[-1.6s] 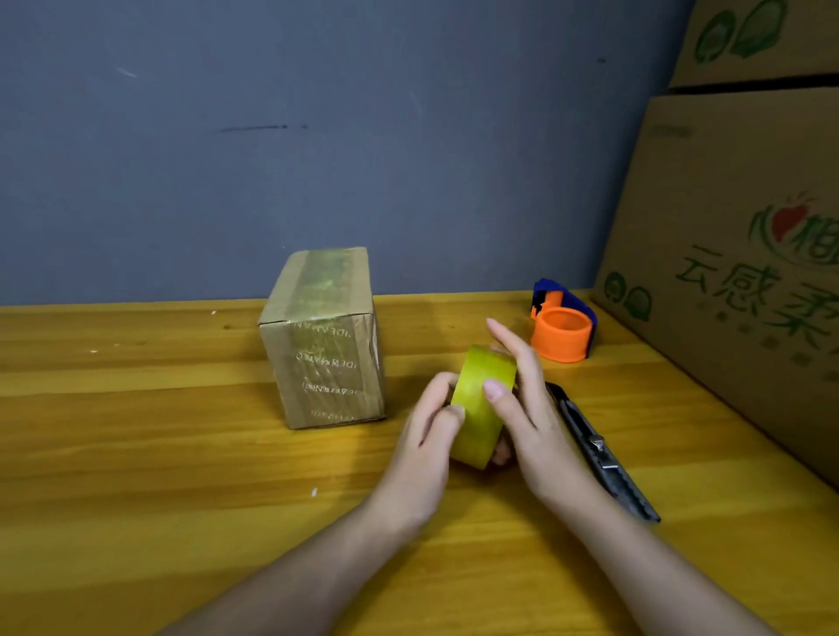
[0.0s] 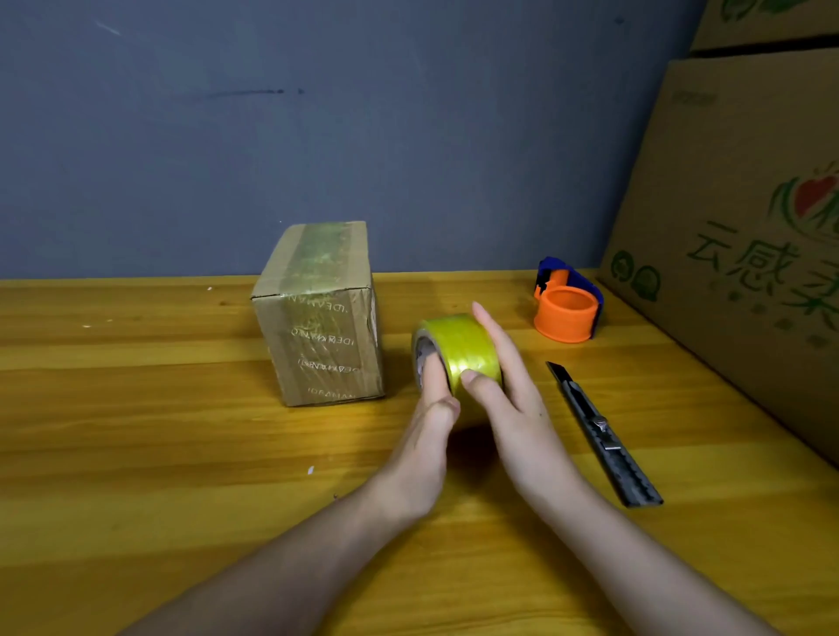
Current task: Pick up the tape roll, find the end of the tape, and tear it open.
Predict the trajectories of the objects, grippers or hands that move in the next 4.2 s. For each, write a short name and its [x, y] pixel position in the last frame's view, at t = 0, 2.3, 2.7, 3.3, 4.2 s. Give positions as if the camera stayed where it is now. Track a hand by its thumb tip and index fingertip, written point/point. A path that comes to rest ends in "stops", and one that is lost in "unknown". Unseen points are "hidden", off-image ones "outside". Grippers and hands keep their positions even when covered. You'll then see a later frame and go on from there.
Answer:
yellowish clear tape roll: [458, 363] [460, 378] [464, 378] [466, 379] [465, 410]
left hand: [456, 393]/[454, 343] [440, 383]/[465, 347] [445, 387]/[465, 347] [454, 391]/[473, 348] [458, 356]/[483, 378]
right hand: [462, 369]/[471, 297] [479, 361]/[476, 303] unknown

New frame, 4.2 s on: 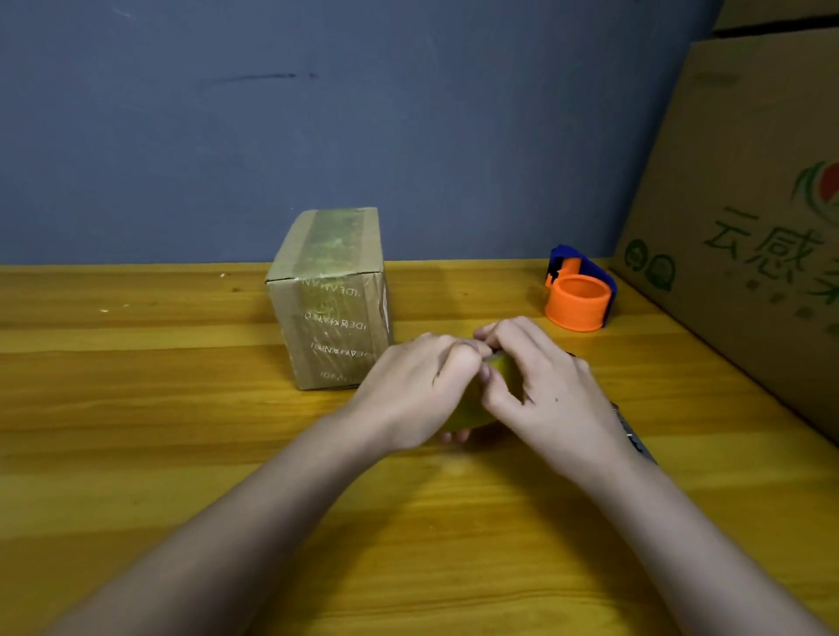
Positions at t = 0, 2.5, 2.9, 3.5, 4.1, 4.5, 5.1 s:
yellowish clear tape roll: [477, 393] [507, 374] [510, 374] [516, 377] [494, 336] [475, 334] [490, 346]
right hand: [479, 370]/[476, 354] [559, 322]/[521, 328] [560, 320]/[523, 326] [561, 319]/[529, 328] [500, 335]/[506, 294] [501, 331]/[502, 325] [514, 326]/[515, 324]

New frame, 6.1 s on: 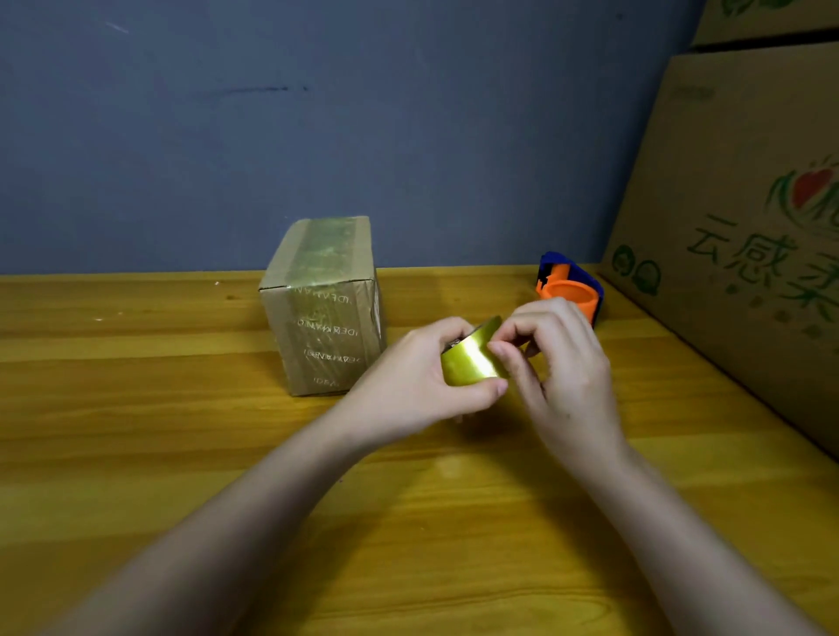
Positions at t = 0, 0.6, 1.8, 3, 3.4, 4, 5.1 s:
yellowish clear tape roll: [473, 359] [471, 355] [463, 356] [478, 358] [463, 344] [469, 371] [457, 361]
left hand: [508, 384]/[484, 365] [507, 378]/[495, 351] [488, 367]/[480, 352] [501, 368]/[490, 339] [484, 349]/[472, 339] [490, 369]/[476, 387] [483, 340]/[470, 357]
right hand: [498, 332]/[501, 334] [495, 337]/[505, 317] [489, 344]/[487, 309] [519, 320]/[523, 326] [499, 326]/[505, 329] [553, 303]/[553, 307] [541, 306]/[541, 308]

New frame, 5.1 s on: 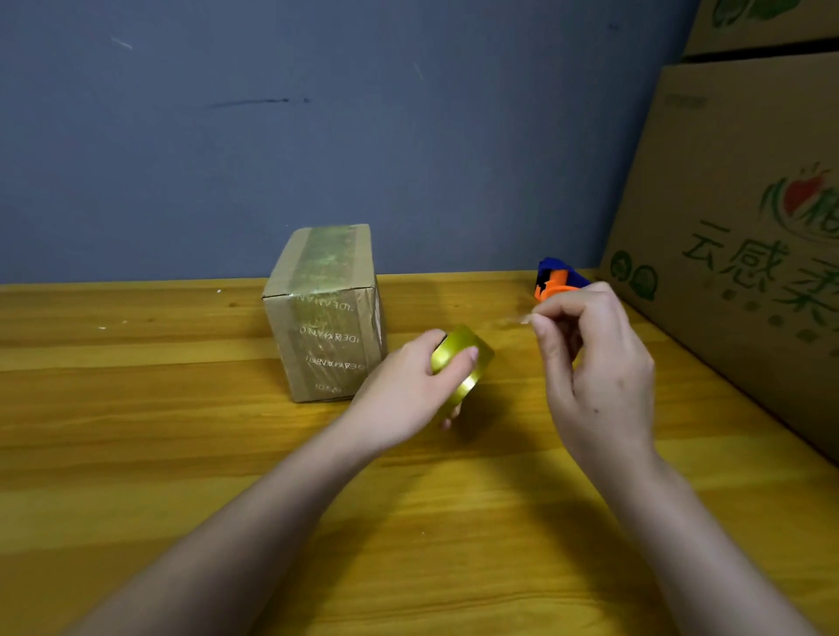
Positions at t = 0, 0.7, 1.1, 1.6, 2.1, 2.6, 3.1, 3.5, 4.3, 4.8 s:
yellowish clear tape roll: [456, 367] [458, 386] [456, 402] [461, 407] [456, 406] [426, 406] stops
left hand: [482, 346]/[469, 363] [482, 346]/[469, 370] [472, 346]/[418, 382] [455, 248]/[451, 240] [446, 237]/[445, 240] [431, 232]/[429, 237] [423, 230]/[412, 219] [422, 230]/[409, 219] [417, 237]/[403, 222] [419, 239]/[402, 221]
right hand: [538, 313]/[538, 315] [578, 269]/[576, 269] [469, 215]/[474, 224] [451, 233]/[457, 221] [454, 234]/[461, 214] [464, 232]/[464, 207] [471, 223]/[475, 207] [463, 254]/[476, 245] [447, 261]/[446, 250] [450, 254]/[450, 254]

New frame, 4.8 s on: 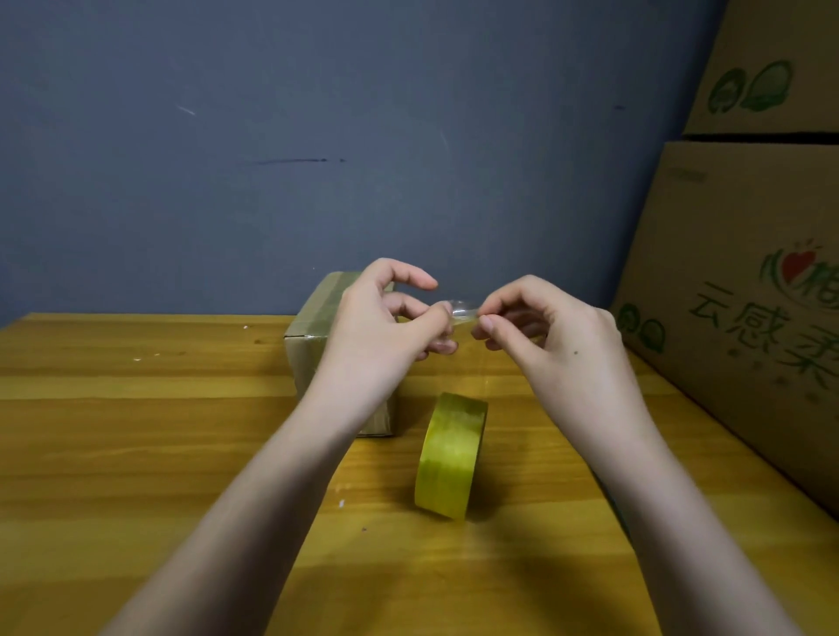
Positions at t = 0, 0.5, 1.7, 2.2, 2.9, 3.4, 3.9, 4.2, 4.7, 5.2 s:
yellowish clear tape roll: [451, 455] [452, 454] [451, 457] [452, 453] [452, 456] [451, 450] [459, 447] [459, 450] [455, 444] [457, 437]
left hand: [452, 301]/[437, 284] [454, 303]/[431, 283] [458, 325]/[451, 335] [442, 295]/[435, 314] [454, 329]/[452, 336] [434, 348]/[428, 373] [475, 383]/[462, 426] [474, 403]/[494, 430] [471, 414]/[473, 435] [470, 428]/[471, 449]
right hand: [479, 316]/[479, 316] [482, 314]/[481, 314] [486, 315]/[484, 318] [492, 313]/[490, 317] [483, 318]/[486, 324] [487, 315]/[489, 321] [494, 306]/[495, 322] [500, 314]/[512, 324] [510, 342]/[517, 350] [495, 359]/[497, 369]

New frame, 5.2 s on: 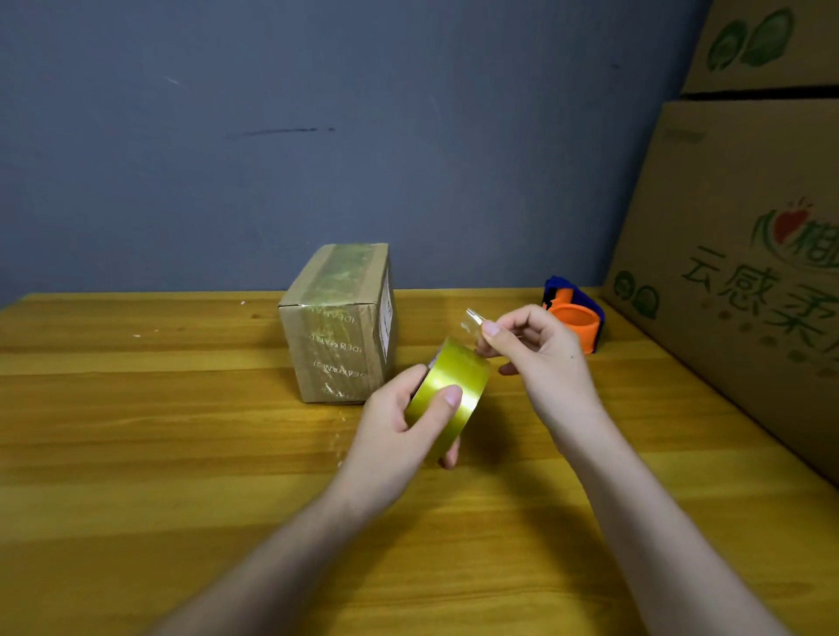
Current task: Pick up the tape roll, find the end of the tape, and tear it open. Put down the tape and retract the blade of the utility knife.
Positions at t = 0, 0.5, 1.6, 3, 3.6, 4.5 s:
yellowish clear tape roll: [448, 397] [448, 395] [434, 405] [419, 402] [459, 401] [489, 311]
left hand: [460, 387]/[461, 407] [466, 398]/[469, 407] [435, 376]/[459, 390] [472, 417]/[440, 428] [505, 414]/[479, 404] [505, 337]/[507, 310]
right hand: [485, 322]/[487, 332] [472, 335]/[477, 345] [455, 343]/[459, 351] [454, 351]/[437, 361] [511, 328]/[490, 337] [519, 306]/[526, 294]

